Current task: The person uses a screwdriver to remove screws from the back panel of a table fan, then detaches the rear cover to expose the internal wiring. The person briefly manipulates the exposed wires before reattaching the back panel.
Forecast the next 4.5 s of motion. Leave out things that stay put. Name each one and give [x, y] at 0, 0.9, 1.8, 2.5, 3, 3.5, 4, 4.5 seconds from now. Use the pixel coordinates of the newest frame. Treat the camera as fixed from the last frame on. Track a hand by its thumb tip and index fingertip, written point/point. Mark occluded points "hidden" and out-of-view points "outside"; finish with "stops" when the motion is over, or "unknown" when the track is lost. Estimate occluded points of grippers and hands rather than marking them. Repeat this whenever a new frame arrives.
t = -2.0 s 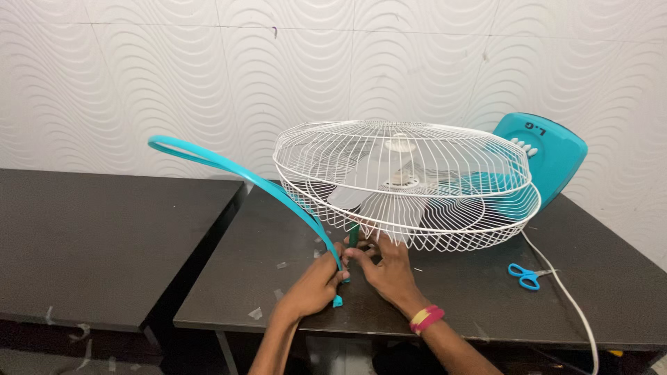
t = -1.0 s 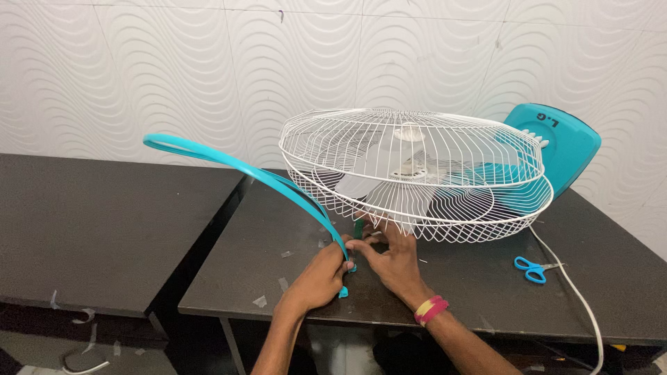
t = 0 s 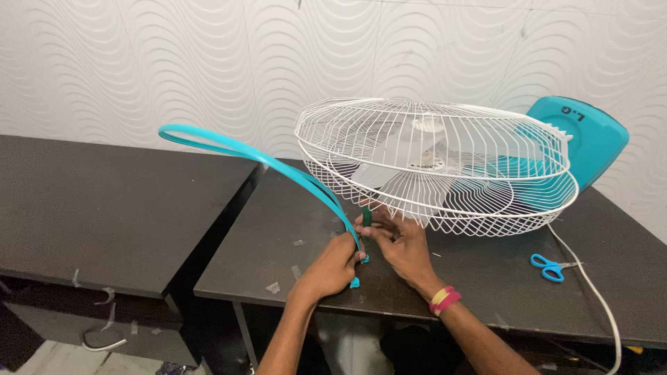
teal plastic rim ring: [276, 167] [282, 161] [280, 161] [237, 164] [230, 155] [241, 152] [272, 155] [255, 170]
green screwdriver: [367, 221] [372, 220] [376, 218] [305, 233] [287, 235] [284, 229] [292, 235] [282, 236]
left hand: [363, 252]/[366, 239] [360, 253]/[363, 246] [359, 255]/[369, 228] [300, 265]/[306, 232] [284, 263]/[293, 238] [279, 254]/[275, 255] [281, 257]/[279, 262] [280, 251]/[272, 266]
right hand: [366, 229]/[365, 215] [366, 229]/[362, 217] [369, 226]/[377, 202] [298, 245]/[292, 209] [283, 241]/[272, 211] [278, 236]/[269, 207] [287, 240]/[298, 224] [289, 238]/[285, 220]

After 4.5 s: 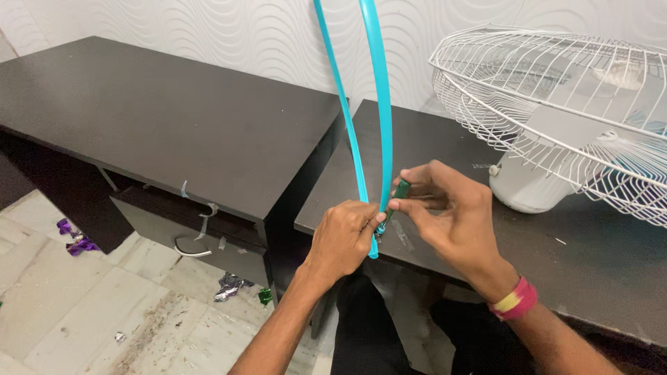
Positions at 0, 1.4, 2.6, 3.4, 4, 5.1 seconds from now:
teal plastic rim ring: [370, 115] [356, 107] [234, 191] [232, 196] [221, 181] [298, 146]
green screwdriver: [398, 196] [405, 189] [429, 210] [431, 193] [429, 230] [436, 223]
left hand: [383, 212]/[370, 226] [382, 214]/[367, 227] [393, 215]/[399, 194] [398, 208]/[406, 182] [384, 200]/[391, 194] [273, 156]/[283, 174]
right hand: [405, 199]/[405, 178] [402, 197]/[399, 174] [407, 207]/[403, 189] [408, 196]/[404, 189] [404, 239]/[402, 229] [419, 218]/[416, 207]

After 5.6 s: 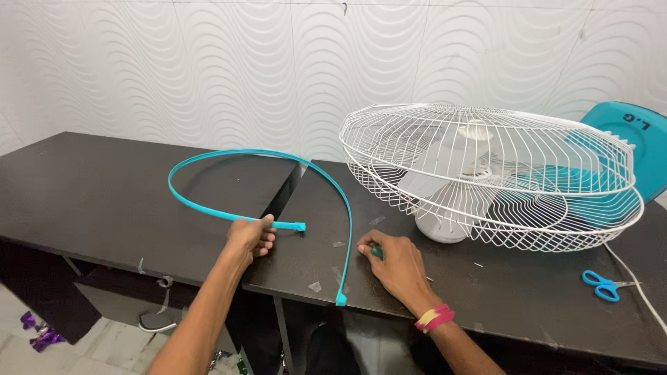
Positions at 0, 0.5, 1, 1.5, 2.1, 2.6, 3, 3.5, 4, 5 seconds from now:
teal plastic rim ring: [261, 194] [253, 188] [243, 196] [235, 195] [217, 200] stops
green screwdriver: [376, 251] [372, 251] [373, 254] [380, 250] [378, 250] [394, 275] [467, 302] [594, 238] outside outside
white wire front grille: [485, 146] [485, 146] [485, 146] [485, 146] [485, 146] [485, 146] [485, 146] [485, 146] [485, 146] [451, 142]
teal and white table fan: [521, 193] [521, 193] [521, 193] [521, 193] [521, 193] [521, 193] [521, 193] [521, 193] [497, 198] [482, 186]
left hand: [270, 218]/[272, 231] [253, 214]/[244, 233] [260, 213]/[250, 238] [268, 224]/[260, 236] [301, 231]/[297, 237] [349, 261]/[355, 257] [421, 287]/[425, 285] [356, 199]/[362, 204] [429, 174]/[424, 182] [328, 117]/[327, 127]
right hand: [361, 249]/[363, 246] [357, 249]/[361, 246] [356, 251]/[359, 248] [363, 245]/[367, 244] [361, 247]/[362, 239] [375, 263]/[374, 253] [430, 295]/[428, 280] outside [638, 196]/outside [661, 129]/outside

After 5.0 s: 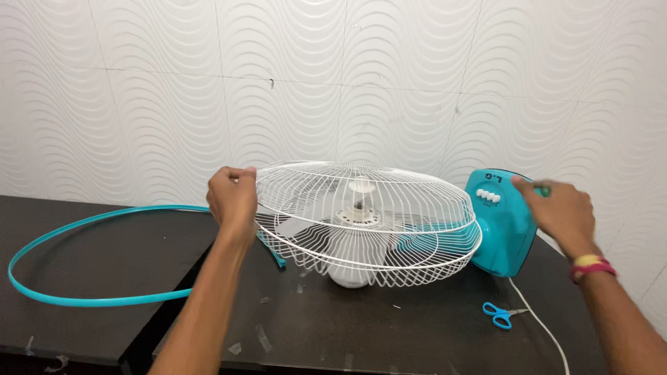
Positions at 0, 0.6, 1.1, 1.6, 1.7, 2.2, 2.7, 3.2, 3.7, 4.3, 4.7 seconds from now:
green screwdriver: [542, 190] [484, 190] [366, 155] [152, 92] [101, 153] [320, 188] [473, 212] [586, 230] [536, 282] [410, 335] [376, 337]
white wire front grille: [363, 196] [366, 200] [297, 140] [83, 138] [42, 151] [90, 251] [102, 250] stops
teal and white table fan: [401, 237] [401, 237] [401, 237] [401, 237] [401, 237] [401, 237] [401, 237] [392, 227] [380, 236] [289, 241] [270, 241]
left hand: [251, 176]/[251, 185] [263, 172]/[265, 184] [142, 132]/[151, 143] [50, 222]/[57, 224] [37, 233]/[46, 232] outside/[10, 307] [83, 265]/[85, 268] [377, 260]/[373, 262] [261, 194]/[261, 199] [97, 183]/[97, 190] [72, 190]/[71, 194]
right hand: [516, 183]/[533, 193] [453, 181]/[466, 211] [422, 113]/[424, 117] [98, 122]/[91, 98] [68, 185]/[50, 163] [146, 280]/[142, 274] [228, 335]/[214, 323] [552, 221]/[573, 215] [498, 277]/[519, 263] [379, 319]/[392, 289] [349, 322]/[358, 294]

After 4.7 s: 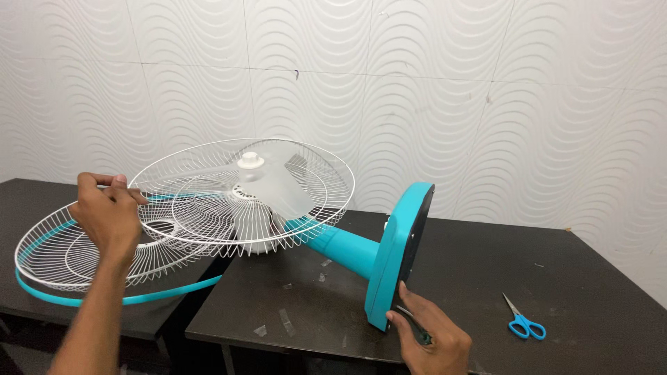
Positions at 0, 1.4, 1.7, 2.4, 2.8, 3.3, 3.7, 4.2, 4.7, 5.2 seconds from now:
green screwdriver: [419, 331] [481, 252] [478, 250] [476, 244] [474, 245] [475, 236] [470, 239] stops
teal and white table fan: [302, 229] [316, 229] stops
left hand: [117, 174]/[116, 178] [412, 209]/[412, 214] [418, 204]/[416, 208] stops
right hand: [391, 315]/[400, 286] [513, 253]/[492, 245] [488, 256]/[486, 246] [495, 244]/[485, 240] [472, 248]/[468, 245] [464, 241]/[455, 230] [459, 245]/[455, 229] [467, 245]/[460, 227] [467, 238]/[468, 233] [477, 234]/[473, 244]

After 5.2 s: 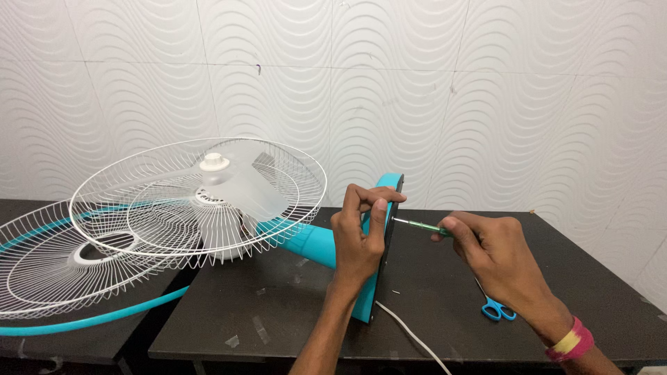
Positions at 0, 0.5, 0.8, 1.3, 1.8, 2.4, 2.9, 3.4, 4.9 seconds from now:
green screwdriver: [436, 229] [443, 232] [445, 227] [445, 232] [462, 216] [422, 226] [427, 219] [424, 217] [455, 283]
right hand: [442, 222]/[439, 232] [438, 237]/[436, 220] [441, 231]/[437, 221] [435, 235]/[431, 220] [442, 220]/[436, 231] [398, 227]/[403, 218] [397, 225]/[400, 216] [401, 220]/[401, 223] [450, 292]/[449, 283]

